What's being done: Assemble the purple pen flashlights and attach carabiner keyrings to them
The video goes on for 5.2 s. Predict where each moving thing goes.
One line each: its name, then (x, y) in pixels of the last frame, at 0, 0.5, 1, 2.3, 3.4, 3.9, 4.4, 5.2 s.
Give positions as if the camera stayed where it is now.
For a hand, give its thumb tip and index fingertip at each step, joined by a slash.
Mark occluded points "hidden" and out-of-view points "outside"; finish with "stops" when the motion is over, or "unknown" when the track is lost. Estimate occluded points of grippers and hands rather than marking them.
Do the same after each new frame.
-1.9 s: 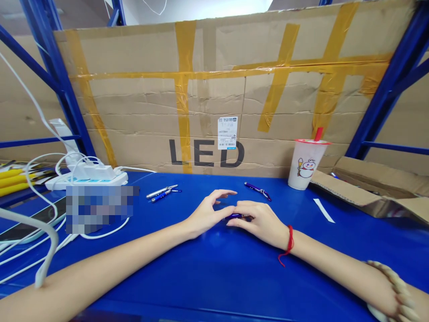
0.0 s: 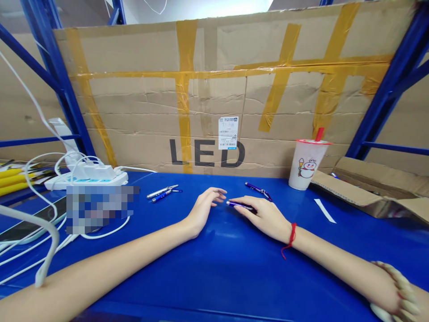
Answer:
purple pen flashlight: (241, 206) (247, 199) (249, 190) stops
blue-purple pen flashlight: (163, 195) (163, 195) (163, 195) hidden (239, 210) (243, 205) stops
left hand: (219, 192)/(227, 193) (217, 200)/(224, 200) (206, 199)/(196, 193) (199, 197)/(202, 198) (231, 211)/(233, 209) (227, 204)/(229, 200) (226, 200)/(228, 197) (206, 179)/(217, 188)
right hand: (236, 206)/(228, 203) (248, 202)/(241, 203) (252, 197)/(246, 194) (245, 202)/(246, 198) (233, 212)/(231, 212) (236, 207)/(229, 204) (234, 208)/(229, 207) (233, 209)/(231, 207)

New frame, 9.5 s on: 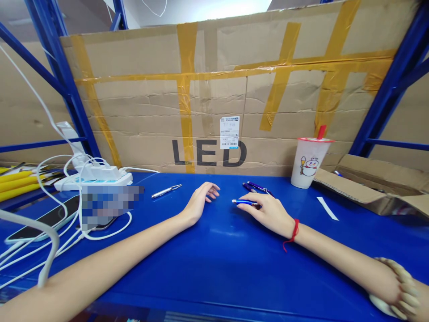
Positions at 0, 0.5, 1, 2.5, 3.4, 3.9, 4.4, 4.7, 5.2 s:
silver pen flashlight barrel: (164, 192) (164, 192) (164, 192) (164, 192) (163, 193) (175, 186) (231, 206) (236, 207) (238, 207)
left hand: (212, 183)/(219, 190) (212, 183)/(219, 191) (212, 183)/(220, 191) (222, 203)/(224, 205) (177, 194)/(173, 196) (185, 193)/(189, 193) (224, 205)/(228, 205) (230, 205)/(234, 203) (232, 206)/(233, 206)
right hand: (238, 203)/(236, 204) (238, 204)/(235, 204) (237, 205)/(239, 208) (248, 205)/(242, 206) (251, 201)/(244, 193) (249, 200)/(242, 196) (240, 204)/(235, 198) (237, 211)/(231, 206) (235, 212)/(231, 210)

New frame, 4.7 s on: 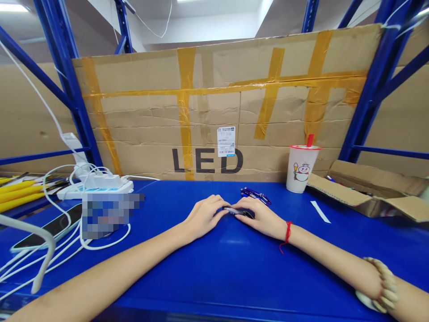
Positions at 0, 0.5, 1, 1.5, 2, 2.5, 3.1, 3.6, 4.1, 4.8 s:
left hand: (228, 210)/(232, 208) (230, 211)/(231, 211) (228, 207)/(230, 208) (212, 188)/(220, 197) (215, 189)/(221, 199) (218, 193)/(224, 201) (216, 190)/(223, 200) stops

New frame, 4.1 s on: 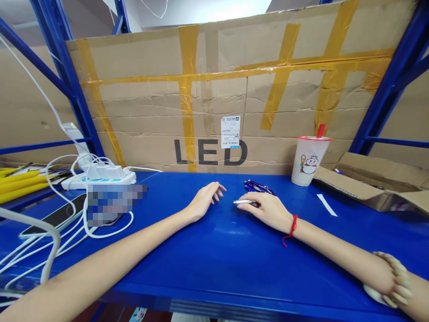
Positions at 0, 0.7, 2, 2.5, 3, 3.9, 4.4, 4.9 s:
silver pen flashlight barrel: (245, 202) (244, 200) (244, 198) (244, 198) (244, 198) (233, 203) (222, 187) (214, 185)
left hand: (219, 181)/(226, 191) (218, 181)/(226, 192) (219, 181)/(225, 188) (219, 181)/(226, 190) (219, 181)/(226, 190) (234, 204)/(235, 195) (220, 185)/(223, 193) (214, 174)/(215, 193)
right hand: (238, 204)/(235, 206) (238, 201)/(233, 204) (237, 200)/(236, 204) (239, 199)/(234, 202) (239, 198)/(236, 203) (237, 209)/(228, 198) (243, 195)/(238, 190) (243, 200)/(241, 202)

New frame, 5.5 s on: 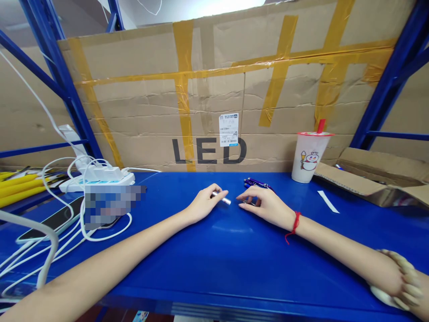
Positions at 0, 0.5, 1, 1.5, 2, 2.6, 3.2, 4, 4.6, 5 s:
blue-purple pen flashlight: hidden hidden hidden hidden hidden hidden (259, 192) (249, 199) (237, 203) (236, 204)
silver pen flashlight barrel: (223, 199) (226, 202) (227, 204) (227, 208) hidden hidden hidden (194, 195) stops
silver pen end with clip: (249, 202) hidden hidden hidden hidden (230, 201) (218, 195) (202, 187) stops
button cell battery: hidden (253, 217) (253, 217) (253, 217) (253, 217) (241, 216) hidden hidden hidden hidden
left hand: (228, 191)/(223, 198) (230, 200)/(230, 200) (238, 215)/(245, 205) (239, 214)/(245, 196) (238, 216)/(246, 209) (227, 202)/(233, 197) (232, 208)/(240, 205) (231, 207)/(240, 198) (226, 198)/(222, 186) (233, 208)/(238, 199)
right hand: (241, 205)/(237, 201) (241, 200)/(239, 201) (240, 202)/(239, 200) (239, 203)/(240, 204) (244, 198)/(244, 204) (237, 201)/(242, 220) (255, 194)/(251, 190) (248, 199)/(248, 197) (239, 207)/(241, 198) (239, 203)/(236, 201)

